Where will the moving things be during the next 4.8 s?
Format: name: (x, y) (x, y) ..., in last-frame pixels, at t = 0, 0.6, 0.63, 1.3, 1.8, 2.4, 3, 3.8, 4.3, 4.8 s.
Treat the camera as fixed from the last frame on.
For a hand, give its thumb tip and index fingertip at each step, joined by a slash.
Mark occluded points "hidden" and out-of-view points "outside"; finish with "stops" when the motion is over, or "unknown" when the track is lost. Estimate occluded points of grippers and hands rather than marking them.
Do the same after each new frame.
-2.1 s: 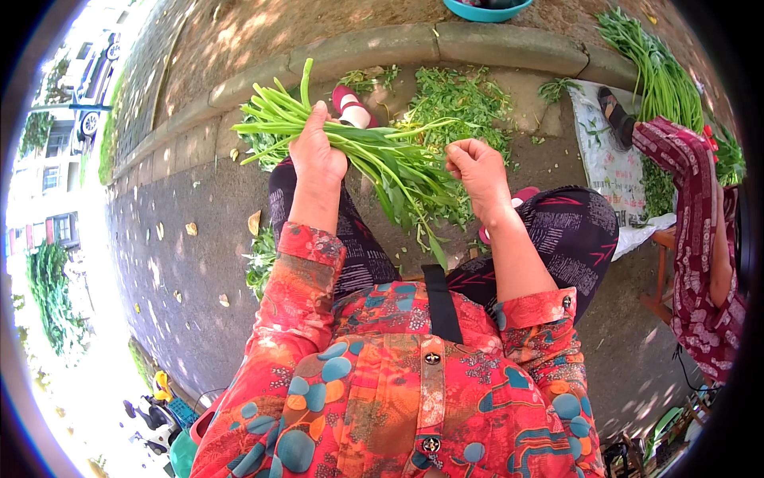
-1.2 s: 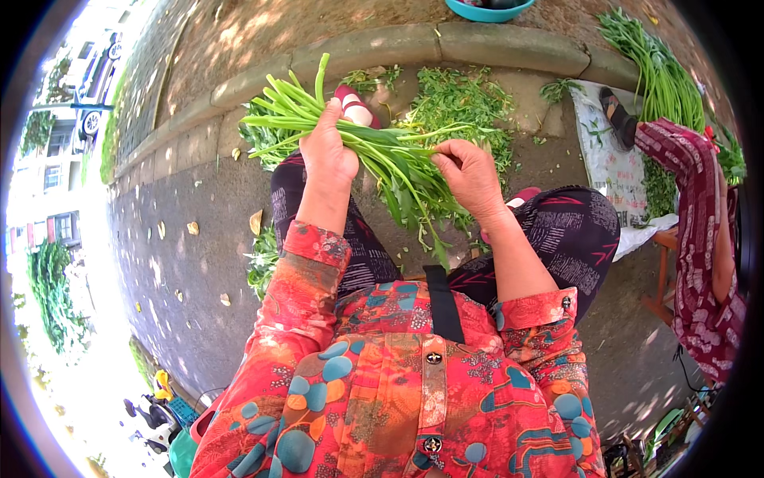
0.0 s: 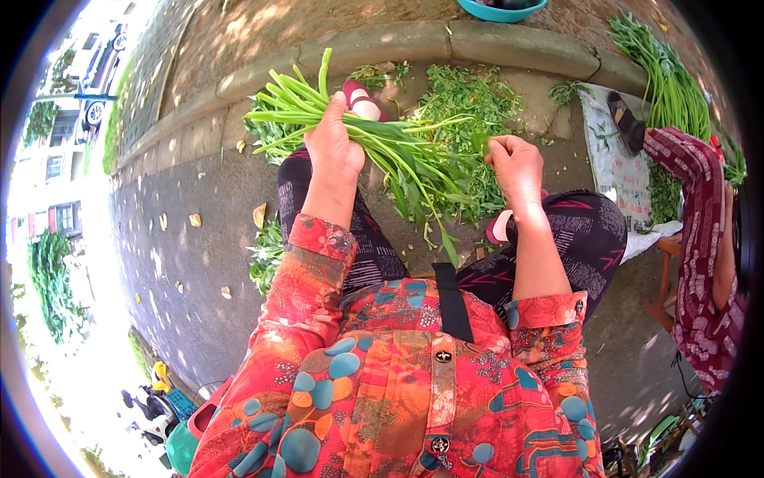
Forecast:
bunch of green water spinach stalks: (368, 136) (375, 137) (375, 137) (380, 141) (375, 138) (384, 140) stops
left hand: (341, 92)/(333, 99) (355, 99)/(344, 96) (356, 99)/(345, 95) (359, 100)/(350, 100) (351, 97)/(344, 101) (365, 99)/(356, 99) (368, 100)/(359, 99) (373, 104)/(359, 92) (382, 105)/(361, 91) (374, 104)/(354, 89)
right hand: (494, 146)/(490, 142) (448, 158)/(447, 145) (447, 158)/(448, 147) (451, 157)/(448, 157) (487, 148)/(483, 134) (451, 160)/(442, 148) (447, 165)/(447, 163) (448, 166)/(445, 146) (449, 162)/(448, 167) (492, 139)/(491, 125)

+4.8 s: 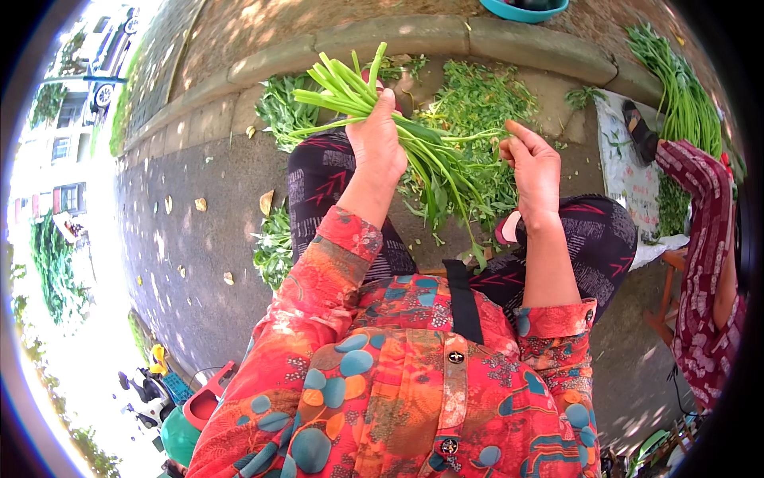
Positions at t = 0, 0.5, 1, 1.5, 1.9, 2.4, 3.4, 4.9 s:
bunch of green water spinach stalks: (403, 136) (410, 136) (421, 140) (418, 141) (420, 143) (425, 142) (449, 139) (430, 142)
left hand: (392, 95)/(371, 79) (399, 92)/(383, 83) (412, 101)/(398, 94) (411, 99)/(393, 95) (413, 102)/(396, 91) (418, 99)/(404, 93) (447, 113)/(453, 94) (436, 97)/(426, 96)
right hand: (509, 139)/(508, 124) (460, 155)/(461, 148) (482, 147)/(479, 151) (487, 144)/(487, 133) (458, 161)/(458, 157) (465, 157)/(464, 155) (457, 178)/(458, 162) (470, 154)/(472, 155)

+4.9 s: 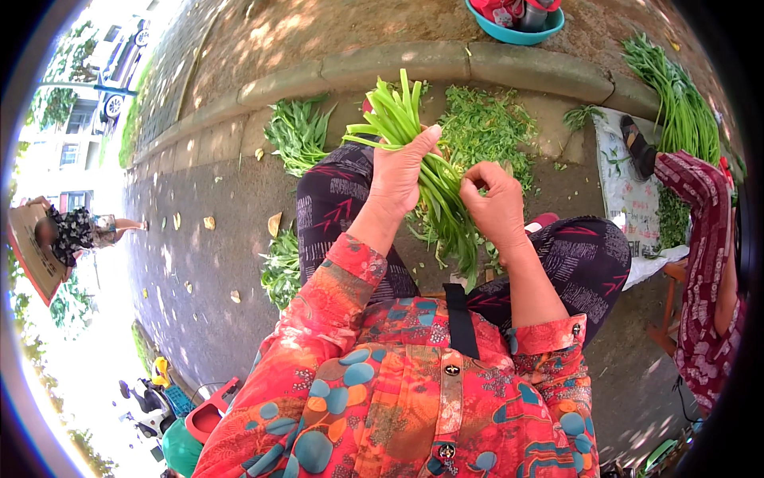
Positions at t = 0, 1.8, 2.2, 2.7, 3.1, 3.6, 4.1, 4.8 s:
bunch of green water spinach stalks: (430, 172) (436, 185) (433, 186) (443, 184) (442, 183) (445, 187) (443, 183) (399, 160)
left hand: (435, 129)/(426, 129) (446, 135)/(430, 137) (431, 130)/(418, 130) (452, 147)/(444, 141) (450, 152)/(444, 139) (456, 158)/(451, 145) (444, 158)/(441, 140) (390, 124)/(393, 103)
right hand: (468, 182)/(470, 183) (468, 180)/(473, 183) (509, 157)/(507, 156) (465, 182)/(459, 185) (461, 191)/(454, 188) (464, 184)/(461, 177) (460, 178)/(453, 168) (421, 146)/(419, 142)

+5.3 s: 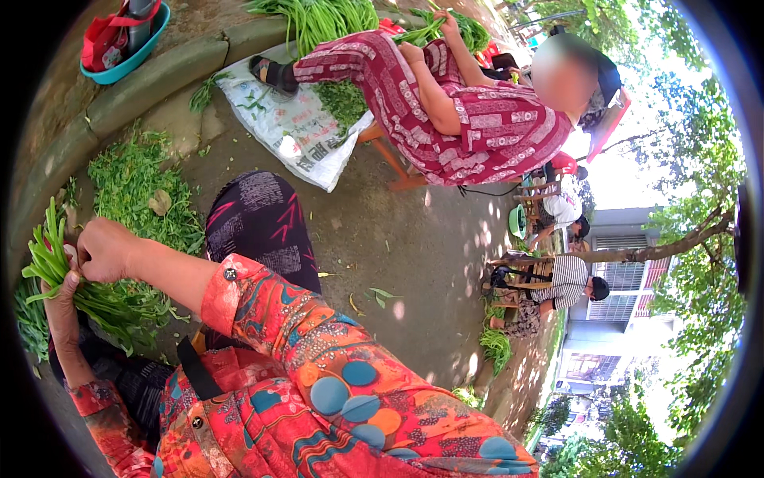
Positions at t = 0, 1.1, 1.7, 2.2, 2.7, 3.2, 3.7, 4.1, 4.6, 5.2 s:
bunch of green water spinach stalks: (86, 293) (86, 272) (84, 232) (87, 226) (68, 219) (79, 200) (77, 205) (82, 206) (90, 204) (91, 204)
left hand: (73, 272)/(66, 250) (80, 238)/(76, 228) (93, 207)/(88, 195) (91, 189)/(86, 183) (54, 178)/(57, 182) (66, 169)/(68, 159) (67, 168)/(69, 162) (85, 171)/(80, 165) (93, 170)/(90, 159) (95, 165)/(93, 162)
right hand: (92, 272)/(94, 271) (96, 234)/(88, 223) (93, 215)/(103, 227) (98, 203)/(107, 204) (122, 148)/(109, 133) (87, 227)/(84, 202) (89, 230)/(89, 205) (81, 167)/(82, 161) (91, 164)/(90, 161) (95, 151)/(94, 146)

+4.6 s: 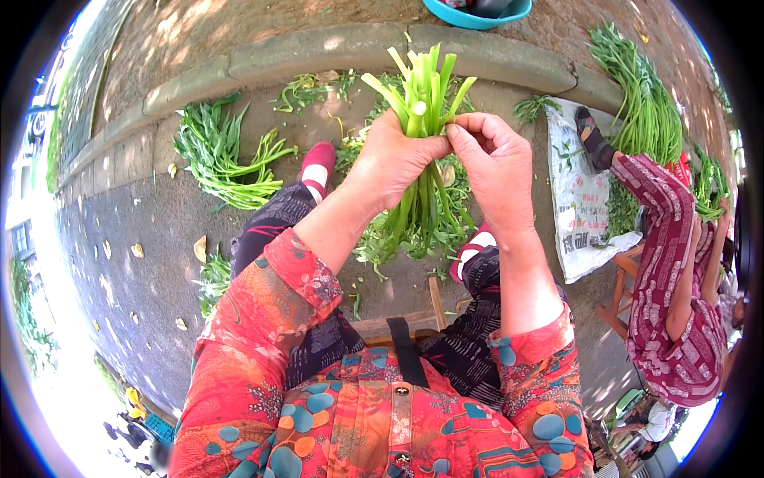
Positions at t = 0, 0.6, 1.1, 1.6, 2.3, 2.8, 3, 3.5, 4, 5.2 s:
bunch of green water spinach stalks: (423, 167) (426, 170) (423, 171) (427, 177) (430, 164) (428, 176) (407, 156) (398, 146) (397, 150) (372, 119)
left hand: (454, 140)/(448, 117) (461, 139)/(451, 126) (460, 129)/(451, 126) (465, 139)/(454, 138) (461, 140)/(456, 132) (467, 141)/(459, 141) (427, 94)/(423, 105) (374, 64)/(379, 79) (386, 78)/(389, 87) (340, 55)/(347, 67)
right hand: (454, 130)/(452, 123) (471, 125)/(471, 117) (471, 127)/(467, 117) (498, 116)/(495, 104) (469, 139)/(474, 128) (490, 124)/(487, 111) (496, 125)/(500, 100) (434, 188)/(425, 171) (450, 179)/(429, 174) (445, 161)/(450, 149)

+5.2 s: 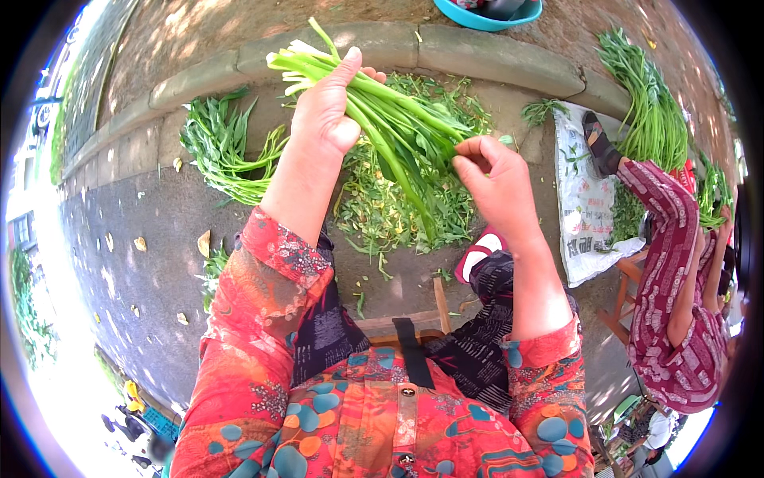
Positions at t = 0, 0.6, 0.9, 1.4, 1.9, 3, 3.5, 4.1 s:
bunch of green water spinach stalks: (384, 117) (386, 118) (386, 117) (387, 124) (379, 110) (421, 121) (478, 142) (439, 150)
left hand: (354, 52)/(360, 64) (372, 64)/(372, 67) (382, 62)/(378, 69) (366, 67)/(365, 74) (328, 60)/(329, 66) (435, 156)/(444, 127) (499, 124)/(489, 85) (463, 109)/(455, 101)
right hand: (457, 161)/(462, 150) (486, 149)/(476, 147) (497, 143)/(481, 133) (491, 151)/(487, 137) (504, 147)/(501, 139) (441, 195)/(460, 116) (446, 158)/(447, 154) (419, 185)/(445, 144)

